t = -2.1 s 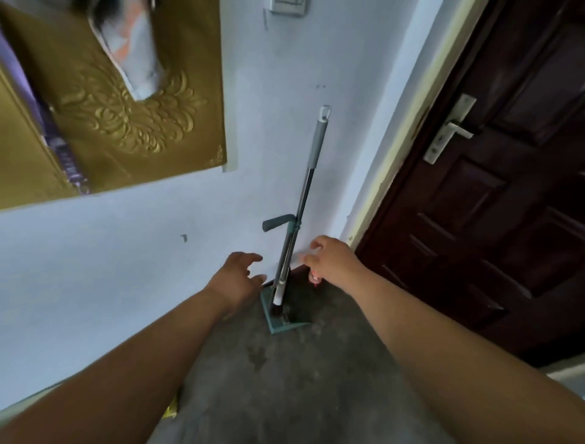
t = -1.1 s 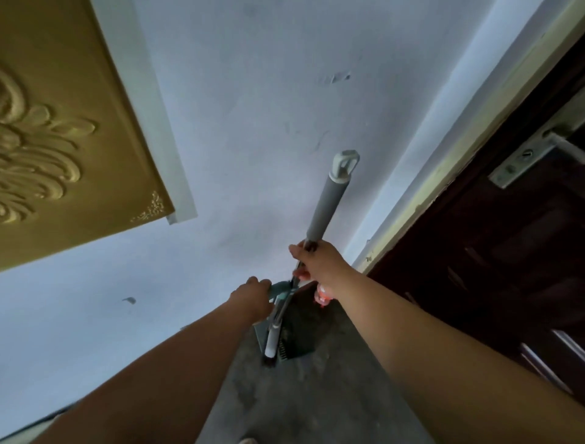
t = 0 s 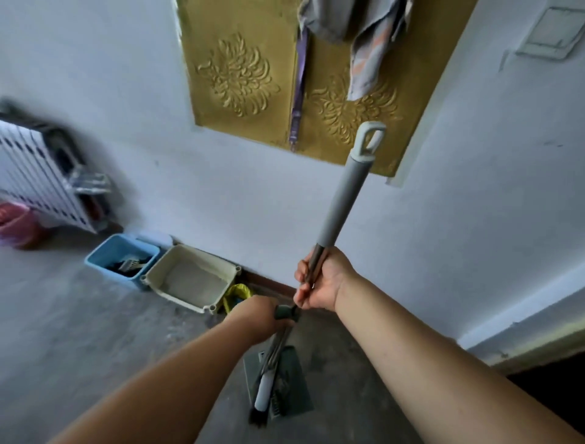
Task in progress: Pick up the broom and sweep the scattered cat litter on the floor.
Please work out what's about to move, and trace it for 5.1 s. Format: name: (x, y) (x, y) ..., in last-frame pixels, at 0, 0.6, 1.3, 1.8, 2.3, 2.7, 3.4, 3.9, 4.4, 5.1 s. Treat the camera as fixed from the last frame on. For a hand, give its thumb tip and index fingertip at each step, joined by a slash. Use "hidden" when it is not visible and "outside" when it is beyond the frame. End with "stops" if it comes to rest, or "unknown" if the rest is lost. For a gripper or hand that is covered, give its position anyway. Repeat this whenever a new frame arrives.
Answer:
grey long-handled broom: (313, 268) (182, 291) (156, 303) (220, 323) (248, 376) (212, 373) (145, 360) (112, 341) (117, 336) (82, 336)
green long-handled dustpan: (278, 368) (186, 385) (178, 393) (171, 401) (147, 417) (148, 402) (91, 381) (66, 368) (63, 363) (42, 352)
left hand: (294, 320)/(280, 317) (115, 362)/(109, 352) (81, 380)/(71, 377) (70, 378)/(57, 380) (60, 389)/(42, 396) (51, 364)/(32, 375) outside outside outside outside
right hand: (309, 264)/(310, 268) (107, 303)/(96, 312) (79, 316)/(64, 322) (152, 338)/(138, 333) (203, 376)/(208, 374) (169, 381)/(170, 368) (77, 360)/(68, 358) (27, 343)/(23, 337) (7, 338)/(30, 341) unknown

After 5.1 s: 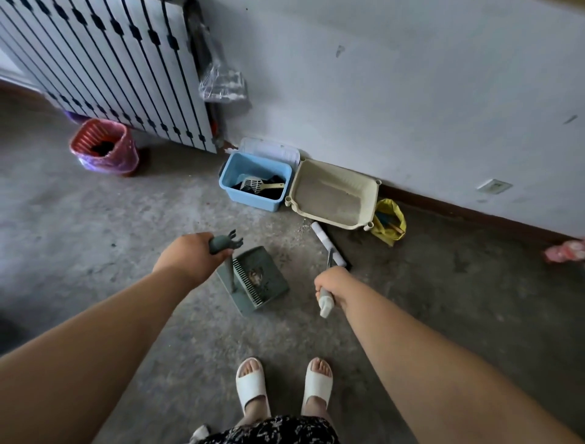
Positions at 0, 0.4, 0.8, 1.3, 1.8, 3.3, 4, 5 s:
grey long-handled broom: (346, 265) (322, 268) (298, 260) (295, 259) (309, 259) (291, 274) (272, 272) (269, 258)
green long-handled dustpan: (249, 277) (236, 285) (222, 284) (201, 286) (196, 283) (210, 271) (201, 272) (200, 274)
left hand: (230, 247)/(215, 253) (210, 253)/(192, 261) (195, 257)/(177, 267) (168, 259)/(149, 269) (169, 255)/(151, 266) (186, 242)/(168, 249) stops

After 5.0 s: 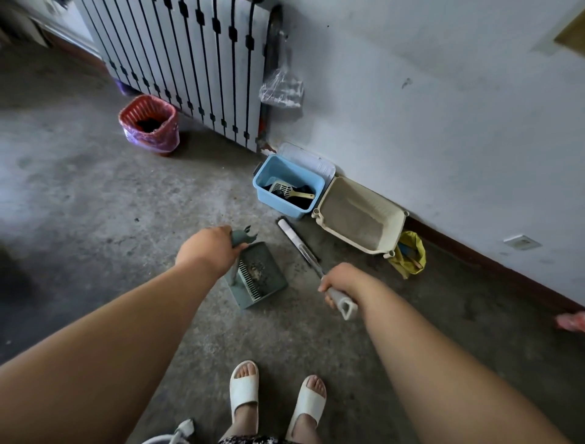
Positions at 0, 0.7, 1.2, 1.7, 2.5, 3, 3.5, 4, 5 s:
grey long-handled broom: (319, 272) (301, 252) (288, 288) (261, 307) (282, 329) (335, 314) outside outside outside
green long-handled dustpan: (252, 274) (232, 290) (200, 311) (196, 326) (207, 347) (249, 343) (462, 358) outside outside
left hand: (246, 241)/(227, 244) (221, 249)/(203, 253) (192, 261)/(172, 266) (186, 280)/(165, 285) (223, 287)/(204, 295) (269, 273)/(248, 293) (452, 312)/(426, 309) outside outside
right hand: (324, 293)/(325, 292) (305, 268)/(306, 269) (312, 287)/(313, 286) (273, 319)/(276, 322) (290, 314)/(294, 319) (338, 287)/(335, 286) (532, 309)/(532, 303) outside outside

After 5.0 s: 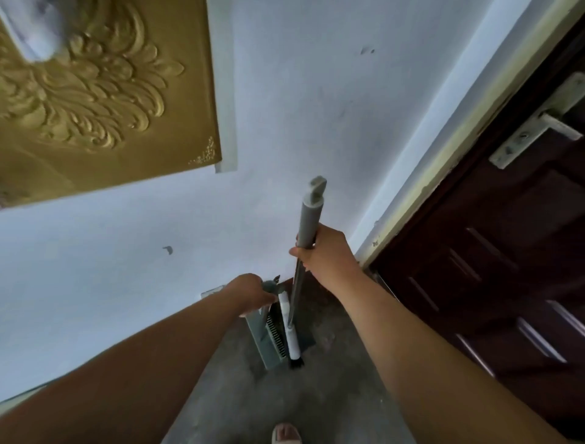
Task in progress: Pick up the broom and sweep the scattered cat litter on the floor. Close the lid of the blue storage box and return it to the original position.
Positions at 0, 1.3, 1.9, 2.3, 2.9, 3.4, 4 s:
grey long-handled broom: (301, 267) (296, 207) (297, 217) (285, 235) outside hidden hidden
green long-handled dustpan: (271, 330) (280, 275) (278, 285) (251, 325) outside hidden hidden
left hand: (277, 296)/(262, 299) (283, 247)/(292, 242) (284, 258)/(270, 222) (218, 320)/(190, 285) outside unknown
right hand: (288, 247)/(296, 236) (285, 209)/(287, 204) (280, 206)/(287, 200) (246, 262)/(260, 262) outside outside outside

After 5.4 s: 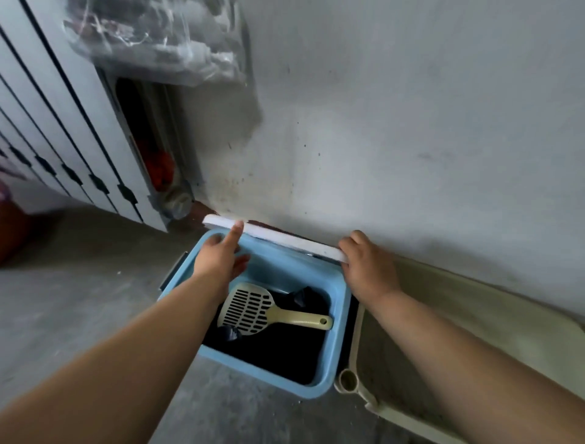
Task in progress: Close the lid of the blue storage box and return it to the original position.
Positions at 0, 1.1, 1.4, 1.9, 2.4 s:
white box lid with grey handle: (276, 238) (252, 296) (249, 298) (269, 267) (269, 271)
blue storage box: (261, 313) (261, 313) (248, 342) (266, 300) (268, 303)
left hand: (242, 221)/(238, 235) (189, 340)/(138, 333) (176, 343)/(150, 337) (210, 291)/(180, 290) (207, 292)/(174, 296)
right hand: (347, 263)/(345, 255) (322, 304)/(336, 283) (330, 299)/(338, 274) (349, 270)/(359, 248) (352, 278)/(361, 250)

